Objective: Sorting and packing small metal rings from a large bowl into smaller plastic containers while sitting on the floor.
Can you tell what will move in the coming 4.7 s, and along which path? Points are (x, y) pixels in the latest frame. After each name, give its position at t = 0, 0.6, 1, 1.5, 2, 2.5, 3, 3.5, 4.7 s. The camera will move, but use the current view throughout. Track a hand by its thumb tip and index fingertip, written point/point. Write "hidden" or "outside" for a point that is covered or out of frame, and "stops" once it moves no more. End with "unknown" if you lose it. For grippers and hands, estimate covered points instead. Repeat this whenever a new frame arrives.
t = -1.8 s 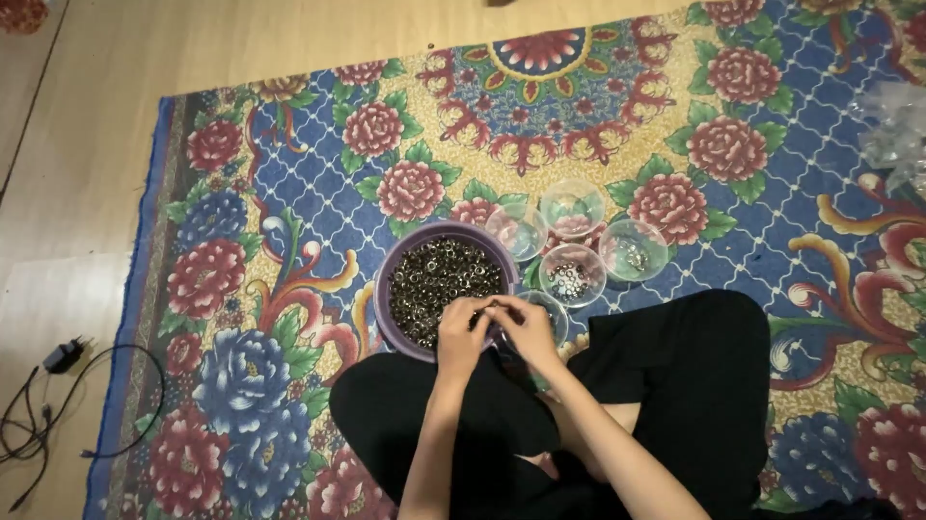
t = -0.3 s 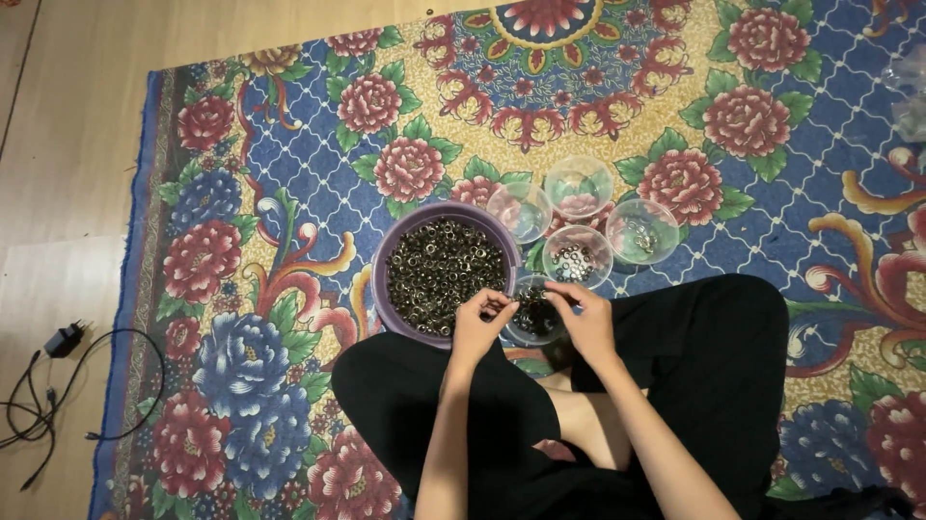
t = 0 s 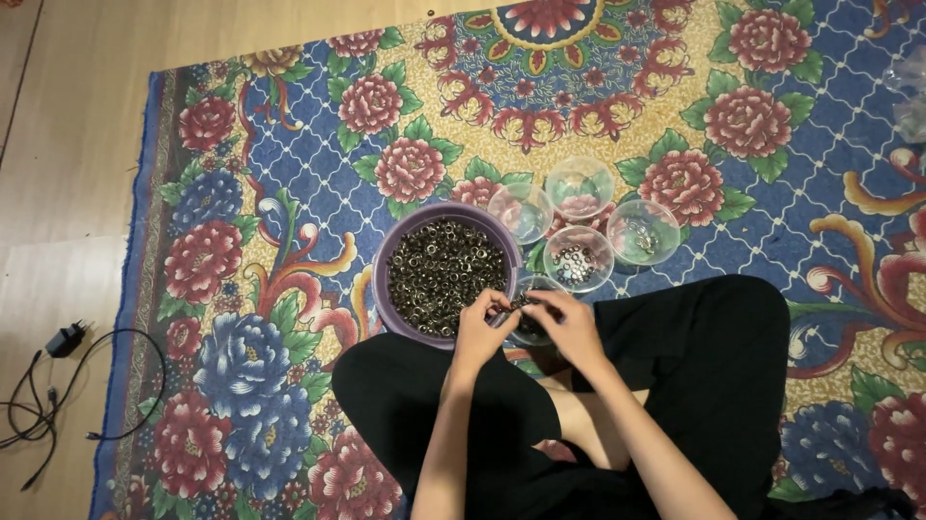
left hand: (521, 315)/(510, 308) (478, 300)/(469, 287) (477, 288)/(476, 287) (483, 285)/(492, 284) (504, 296)/(502, 292) (471, 283)/(473, 283) (487, 294)/(483, 296) (511, 300)/(515, 306) (511, 302)/(509, 293)
right hand: (527, 310)/(525, 294) (540, 304)/(543, 290) (540, 299)/(533, 291) (496, 279)/(489, 270) (536, 305)/(537, 292) (526, 305)/(527, 294) (530, 295)/(527, 283) (518, 306)/(512, 297) (524, 297)/(518, 291)

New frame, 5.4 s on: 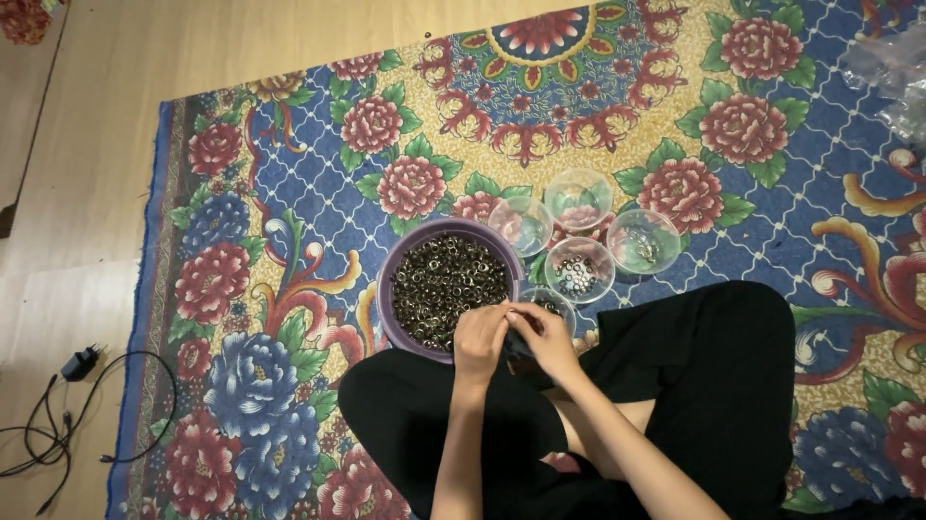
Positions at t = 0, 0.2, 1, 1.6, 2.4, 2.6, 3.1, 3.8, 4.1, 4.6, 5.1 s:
clear plastic cup of bright silver pieces: (579, 269) (579, 269) (579, 269) (579, 269) (579, 269) (579, 269) (579, 269) (606, 280) stops
left hand: (509, 313)/(509, 303) (504, 308)/(478, 285) (510, 315)/(502, 291) (458, 304)/(455, 288) (481, 312)/(480, 311) (482, 312)/(481, 312) (482, 311)/(481, 310) (482, 311)/(481, 309) (465, 303)/(460, 295) (510, 333)/(506, 313) (516, 330)/(510, 302)
right hand: (510, 314)/(504, 306) (526, 308)/(523, 298) (518, 324)/(528, 295) (530, 314)/(531, 311) (541, 356)/(545, 352) (545, 358)/(545, 350) (593, 314)/(577, 288) (604, 323)/(610, 299) (580, 317)/(581, 302) (519, 339)/(515, 327) (530, 331)/(527, 326)

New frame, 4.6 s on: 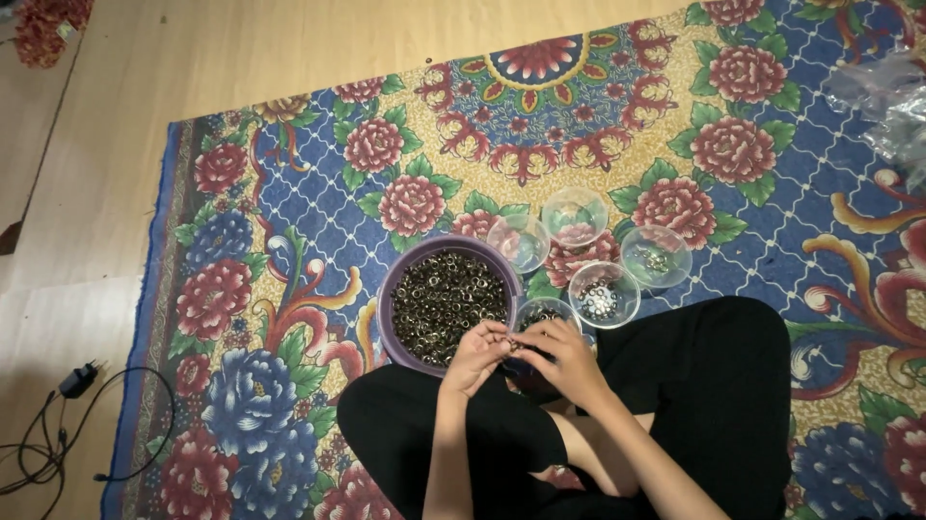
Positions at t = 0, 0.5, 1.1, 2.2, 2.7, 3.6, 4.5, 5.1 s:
left hand: (510, 348)/(506, 328) (515, 344)/(509, 316) (523, 357)/(519, 325) (471, 324)/(466, 319) (483, 317)/(471, 298) (496, 328)/(487, 300) (472, 328)/(475, 328) (512, 335)/(507, 315)
right hand: (519, 353)/(514, 341) (529, 345)/(526, 340) (523, 353)/(520, 347) (668, 281)/(667, 268) (642, 287)/(642, 270) (502, 340)/(500, 328) (542, 328)/(550, 305) (515, 344)/(509, 329)

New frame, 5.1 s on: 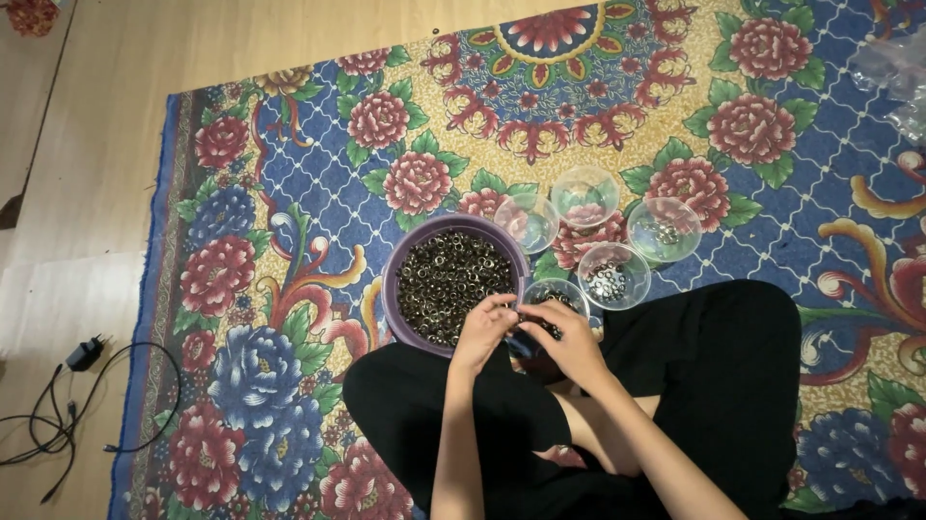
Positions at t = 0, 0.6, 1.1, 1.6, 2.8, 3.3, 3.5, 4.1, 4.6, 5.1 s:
left hand: (518, 316)/(514, 296) (518, 315)/(516, 289) (514, 312)/(498, 280) (506, 303)/(498, 284) (519, 310)/(523, 309) (537, 322)/(538, 317) (531, 315)/(531, 303) (497, 311)/(493, 305) (489, 299)/(487, 295) (518, 310)/(519, 305)
right hand: (522, 325)/(516, 309) (542, 312)/(538, 303) (561, 306)/(558, 301) (562, 305)/(561, 295) (535, 320)/(525, 303) (539, 319)/(537, 313) (552, 311)/(550, 307) (629, 274)/(631, 268) (626, 274)/(622, 266) (521, 316)/(516, 300)

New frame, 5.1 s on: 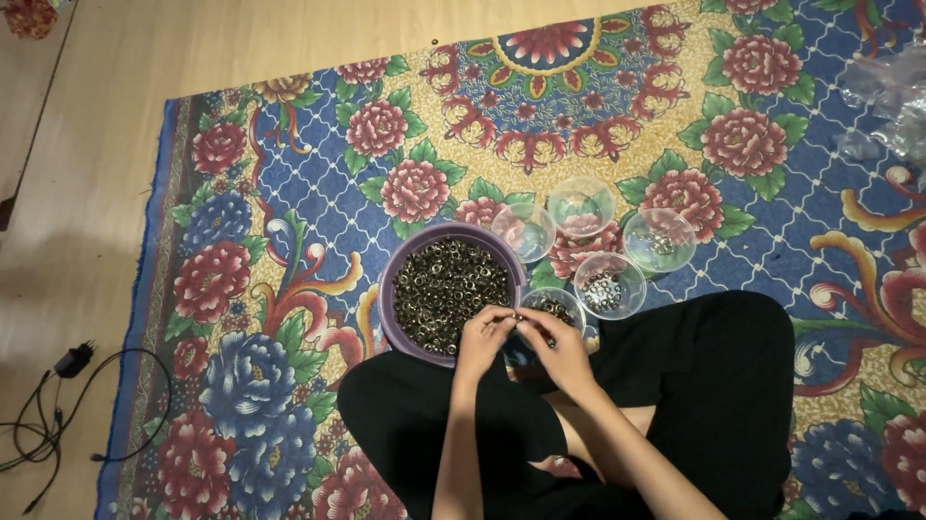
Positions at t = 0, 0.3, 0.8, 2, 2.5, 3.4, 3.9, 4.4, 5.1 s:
left hand: (515, 319)/(517, 314) (515, 318)/(518, 313) (522, 324)/(522, 324) (479, 305)/(471, 291) (518, 322)/(510, 296) (483, 319)/(485, 315) (484, 302)/(489, 298) (491, 305)/(509, 307) (522, 327)/(509, 342)
right hand: (519, 324)/(514, 309) (540, 316)/(536, 310) (532, 329)/(524, 312) (533, 325)/(524, 312) (526, 331)/(518, 312) (550, 322)/(545, 300) (542, 329)/(534, 311) (507, 319)/(500, 311) (518, 337)/(512, 327)

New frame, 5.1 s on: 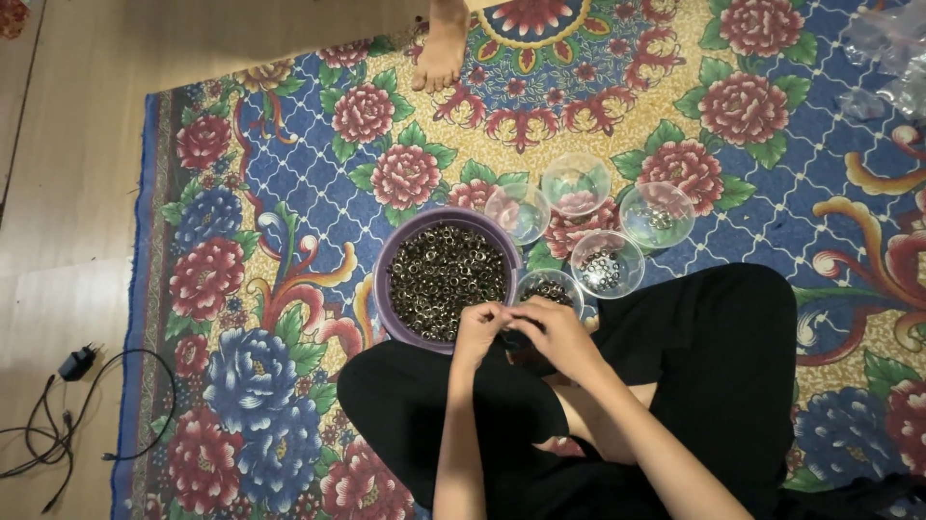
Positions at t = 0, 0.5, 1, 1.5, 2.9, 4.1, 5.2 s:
left hand: (517, 312)/(505, 327) (492, 306)/(480, 293) (482, 301)/(479, 302) (501, 301)/(502, 302) (499, 297)/(494, 295) (524, 312)/(518, 308) (527, 308)/(524, 304)
right hand: (511, 323)/(505, 314) (542, 295)/(542, 290) (547, 290)/(545, 282) (517, 316)/(513, 294) (545, 295)/(546, 289) (527, 310)/(517, 296) (558, 296)/(561, 281)

